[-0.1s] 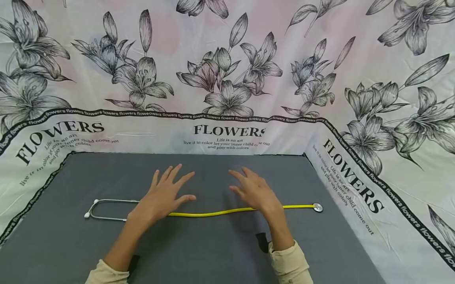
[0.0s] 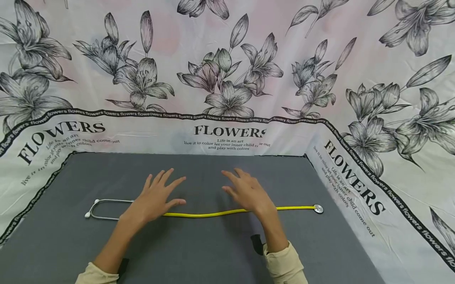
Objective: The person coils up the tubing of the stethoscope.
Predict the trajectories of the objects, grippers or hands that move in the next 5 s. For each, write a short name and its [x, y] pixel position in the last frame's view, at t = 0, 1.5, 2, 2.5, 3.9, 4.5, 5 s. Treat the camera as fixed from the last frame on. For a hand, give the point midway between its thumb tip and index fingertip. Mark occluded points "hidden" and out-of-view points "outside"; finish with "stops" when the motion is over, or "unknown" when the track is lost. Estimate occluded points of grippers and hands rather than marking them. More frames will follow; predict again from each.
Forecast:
yellow stethoscope: [201, 215] [194, 215] [221, 137] [242, 131] [234, 138] [225, 156] [218, 158]
left hand: [189, 188] [128, 205] [164, 148] [198, 137] [191, 153] [201, 159] [214, 161]
right hand: [225, 180] [188, 212] [224, 138] [256, 130] [259, 136] [231, 152] [220, 151]

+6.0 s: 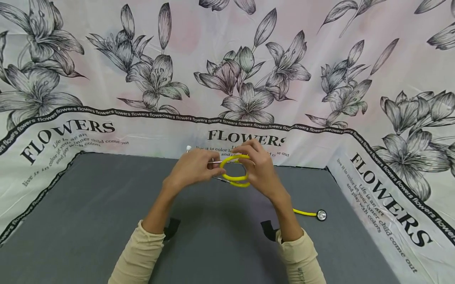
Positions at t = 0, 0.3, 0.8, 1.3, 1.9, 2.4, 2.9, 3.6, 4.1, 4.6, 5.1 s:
yellow stethoscope: [235, 172] [239, 174] [239, 167] [237, 160] [223, 148] [224, 147] [227, 155] [242, 167] stops
left hand: [224, 172] [226, 174] [227, 166] [225, 160] [214, 148] [216, 148] [221, 156] [235, 172] [244, 174] [239, 172] [239, 177]
right hand: [239, 157] [247, 156] [241, 155] [233, 160] [215, 179] [220, 184] [233, 172] [257, 152] [263, 154] stops

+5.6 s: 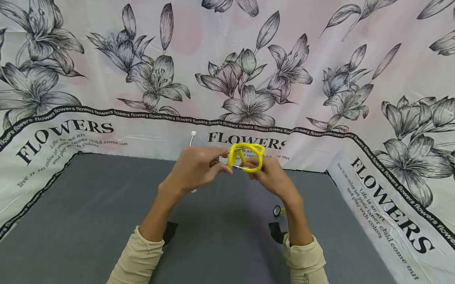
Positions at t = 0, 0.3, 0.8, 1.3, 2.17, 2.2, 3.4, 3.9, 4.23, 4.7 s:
yellow stethoscope: [240, 156] [236, 149] [228, 147] [235, 159] [240, 185] [241, 186] [233, 152] [221, 142] [213, 140] [224, 153]
left hand: [234, 166] [232, 155] [226, 151] [231, 166] [231, 196] [231, 196] [233, 157] [221, 148] [213, 147] [222, 160]
right hand: [248, 168] [240, 173] [235, 184] [242, 174] [249, 170] [249, 170] [243, 168] [232, 172] [229, 182] [241, 174]

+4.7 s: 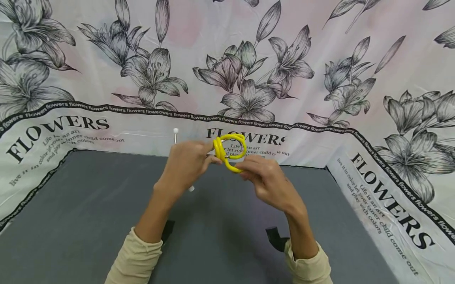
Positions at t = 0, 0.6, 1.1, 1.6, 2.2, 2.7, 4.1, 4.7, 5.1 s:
yellow stethoscope: [223, 151] [237, 172] [245, 189] [248, 197] [242, 184] [245, 178] [236, 163] [224, 143] [229, 144]
left hand: [221, 157] [230, 184] [235, 198] [240, 206] [239, 194] [240, 185] [236, 174] [226, 150] [229, 155]
right hand: [241, 172] [255, 164] [258, 162] [257, 167] [259, 156] [269, 150] [246, 162] [235, 162] [236, 161]

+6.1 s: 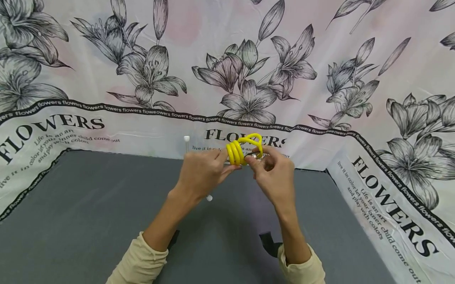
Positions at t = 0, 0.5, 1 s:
right hand: [253, 154] [256, 153] [264, 148]

